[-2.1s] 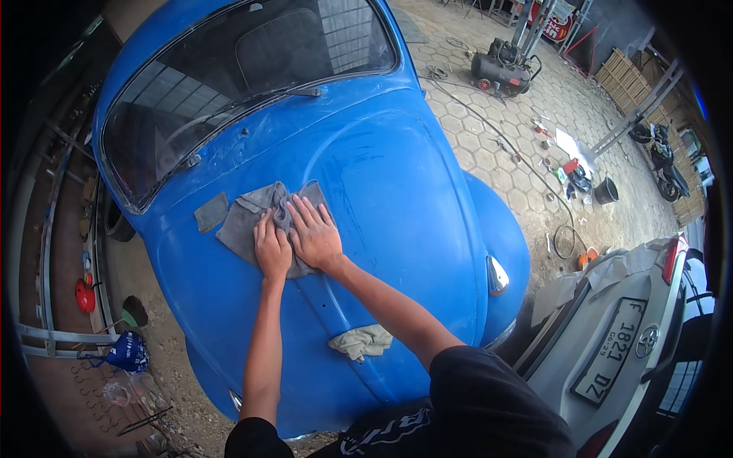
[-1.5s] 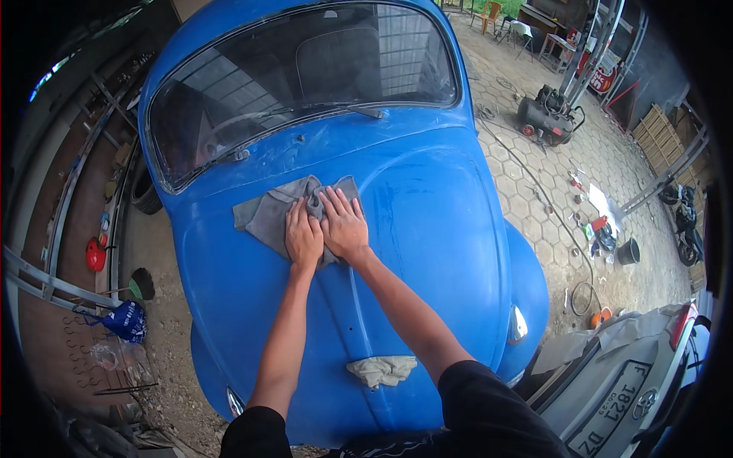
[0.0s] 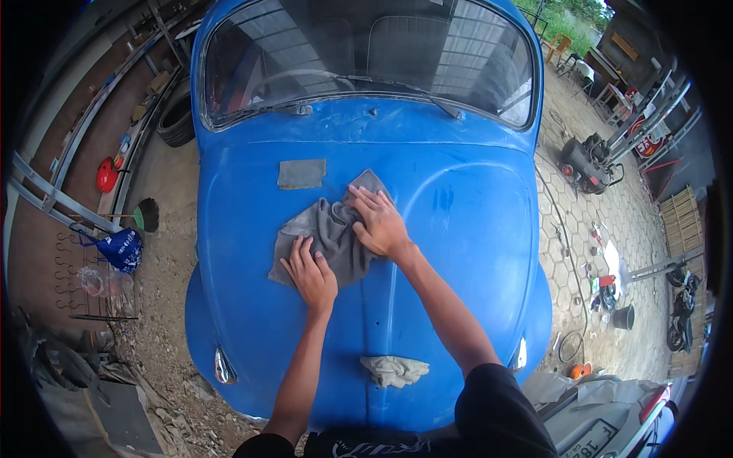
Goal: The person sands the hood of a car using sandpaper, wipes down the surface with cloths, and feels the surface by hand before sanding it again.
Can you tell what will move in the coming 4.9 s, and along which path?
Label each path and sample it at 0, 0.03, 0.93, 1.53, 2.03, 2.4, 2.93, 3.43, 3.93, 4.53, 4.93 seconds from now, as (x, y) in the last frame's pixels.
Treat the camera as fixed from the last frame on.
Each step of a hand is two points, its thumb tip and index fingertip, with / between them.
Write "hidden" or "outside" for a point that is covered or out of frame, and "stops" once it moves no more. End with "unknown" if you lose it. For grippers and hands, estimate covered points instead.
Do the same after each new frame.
dark grey towel: (330, 232) (326, 237) (335, 244) (313, 296) (299, 318) (299, 330) (306, 340) stops
crumpled beige rag: (394, 371) (394, 371) (394, 371) (394, 371) (386, 355) (436, 298) (439, 299) (439, 299) (439, 299) (440, 279) (403, 226)
grey sandpaper piece: (301, 174) (301, 174) (301, 174) (301, 174) (301, 174) (301, 174) (301, 174) (304, 178) (390, 260) (410, 292) (410, 292)
left hand: (320, 253)/(313, 237) (317, 254)/(310, 239) (322, 252)/(314, 239) (287, 303)/(267, 292) (335, 342)/(319, 324) (342, 338)/(337, 327) (312, 199)/(301, 181) (315, 181)/(308, 173) (387, 278)/(387, 266) (346, 302)/(339, 279) (349, 305)/(342, 281)
right hand: (362, 222)/(357, 201) (357, 234)/(349, 213) (365, 243)/(364, 214) (373, 325)/(377, 298) (389, 345)/(385, 329) (417, 311)/(437, 288) (425, 323)/(451, 306) (430, 323)/(454, 307) (430, 322)/(454, 305) (433, 284)/(453, 266) (408, 219)/(411, 206)

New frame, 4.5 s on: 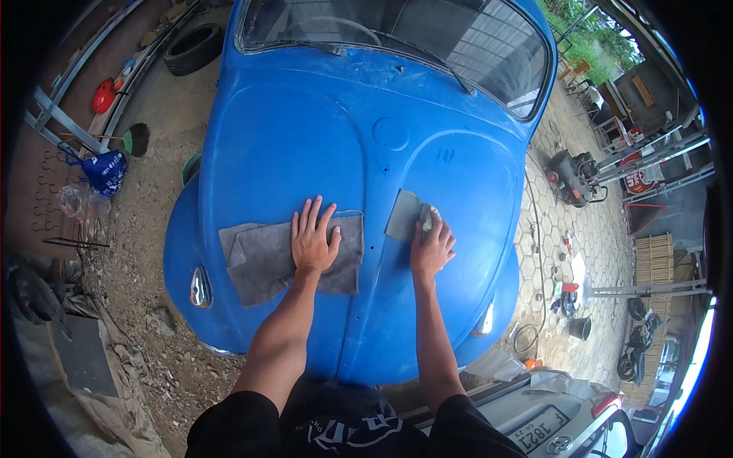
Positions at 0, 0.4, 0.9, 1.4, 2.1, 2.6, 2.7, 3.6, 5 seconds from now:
crumpled beige rag: (427, 220) (408, 161) (399, 160) (394, 144) (390, 150) (454, 189) stops
grey sandpaper piece: (404, 216) (404, 216) (404, 216) (404, 216) (404, 216) (404, 216) (404, 216) (386, 160) (388, 140)
right hand: (418, 226)/(438, 214) (409, 159)/(414, 149) (398, 153)/(403, 143) (396, 149)/(393, 136) (391, 150)/(388, 134) (450, 192)/(455, 178) (436, 200)/(451, 185) (367, 168)/(387, 151) (394, 155)/(390, 138)

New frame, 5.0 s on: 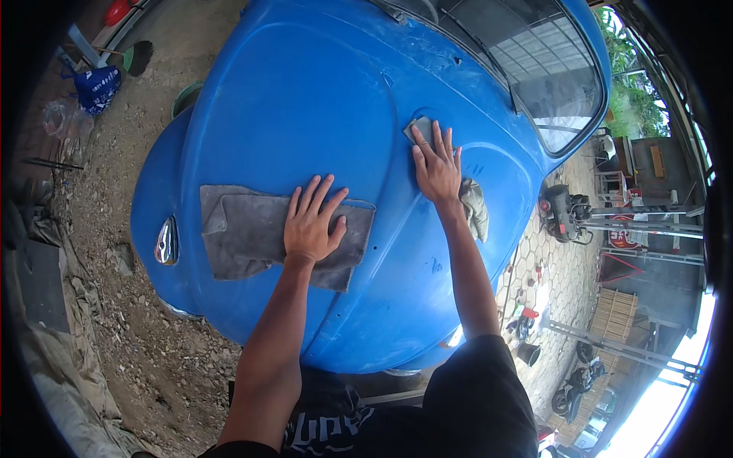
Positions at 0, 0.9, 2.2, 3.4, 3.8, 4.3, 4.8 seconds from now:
grey sandpaper piece: (421, 135) (416, 127) (417, 116) (424, 154) (415, 154) (404, 159) (423, 132)
left hand: (340, 217)/(345, 189) (322, 212)/(327, 187) (329, 215)/(333, 190) (333, 218)/(339, 192) stops
right hand: (417, 149)/(417, 129) (399, 127)/(416, 112) (405, 110)/(430, 97) (409, 144)/(440, 147) (395, 145)/(430, 145) (378, 148)/(406, 132) (403, 117)/(425, 103)

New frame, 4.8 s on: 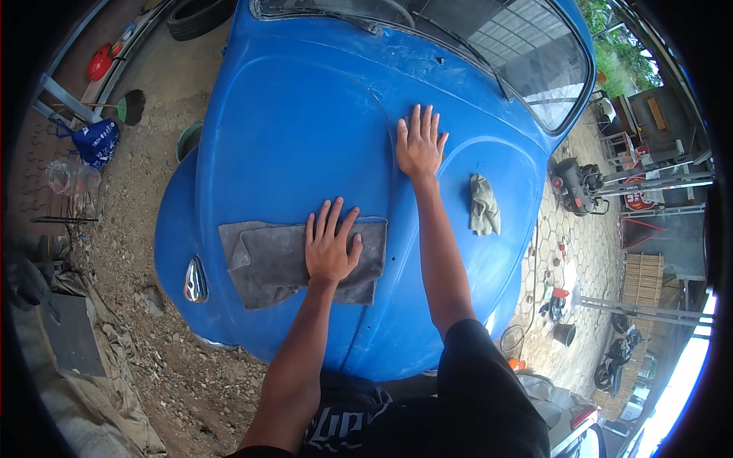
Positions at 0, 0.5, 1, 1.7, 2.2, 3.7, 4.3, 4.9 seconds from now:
grey sandpaper piece: (420, 140) (408, 148) (411, 163) (413, 167) hidden (419, 139) (412, 175) (422, 149)
right hand: (399, 128)/(418, 110) (386, 135)/(402, 115) (395, 151)/(399, 132) (404, 160)/(414, 138) unknown

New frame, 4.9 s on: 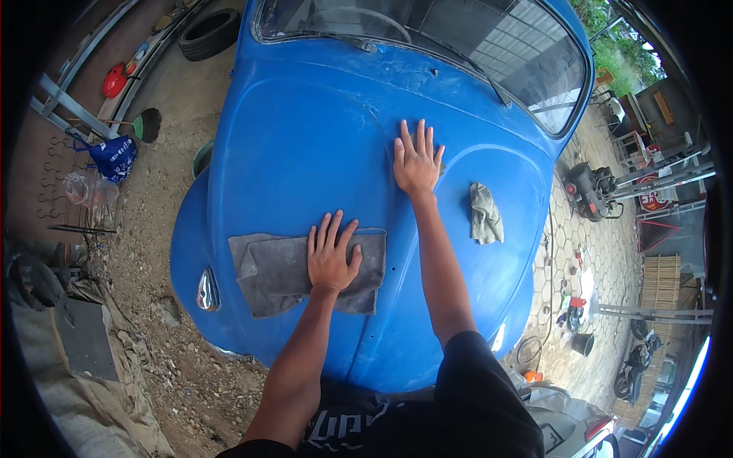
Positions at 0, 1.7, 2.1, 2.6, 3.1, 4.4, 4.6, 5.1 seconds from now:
grey sandpaper piece: (420, 159) (418, 185) (422, 187) hidden hidden (408, 175) (422, 151) (415, 181)
right hand: (393, 143)/(402, 123) (408, 166)/(427, 150) (418, 173)/(434, 156) unknown

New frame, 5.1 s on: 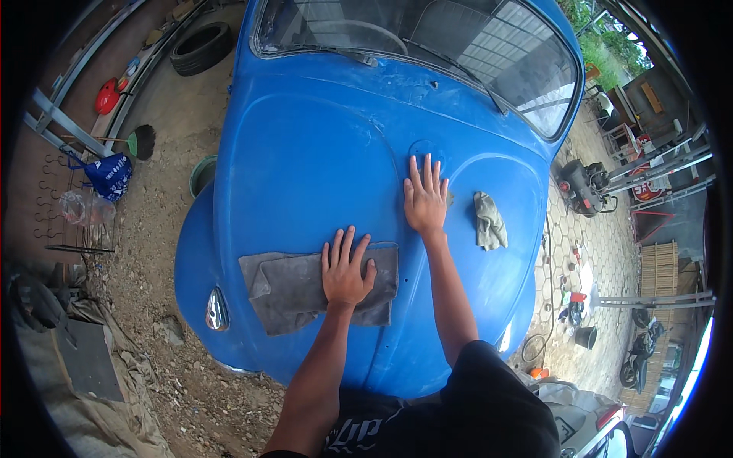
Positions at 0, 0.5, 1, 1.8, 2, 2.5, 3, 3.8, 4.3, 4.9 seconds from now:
grey sandpaper piece: (429, 192) (432, 196) (449, 173) (437, 156) (438, 164) (440, 198) (466, 179) (457, 167) (436, 155) (424, 170)
left hand: (369, 261)/(368, 237) (367, 259)/(366, 234) (361, 221)/(359, 206) (383, 119)/(386, 112) (384, 124)/(386, 109) (389, 126)/(391, 107) unknown
right hand: (413, 174)/(419, 152) (417, 178)/(423, 156) (428, 156)/(435, 136) (413, 151)/(416, 129) (414, 159)/(420, 136) (423, 181)/(435, 160) (454, 166)/(469, 153) (438, 147)/(451, 129) (447, 146)/(452, 134) (413, 189)/(431, 169)

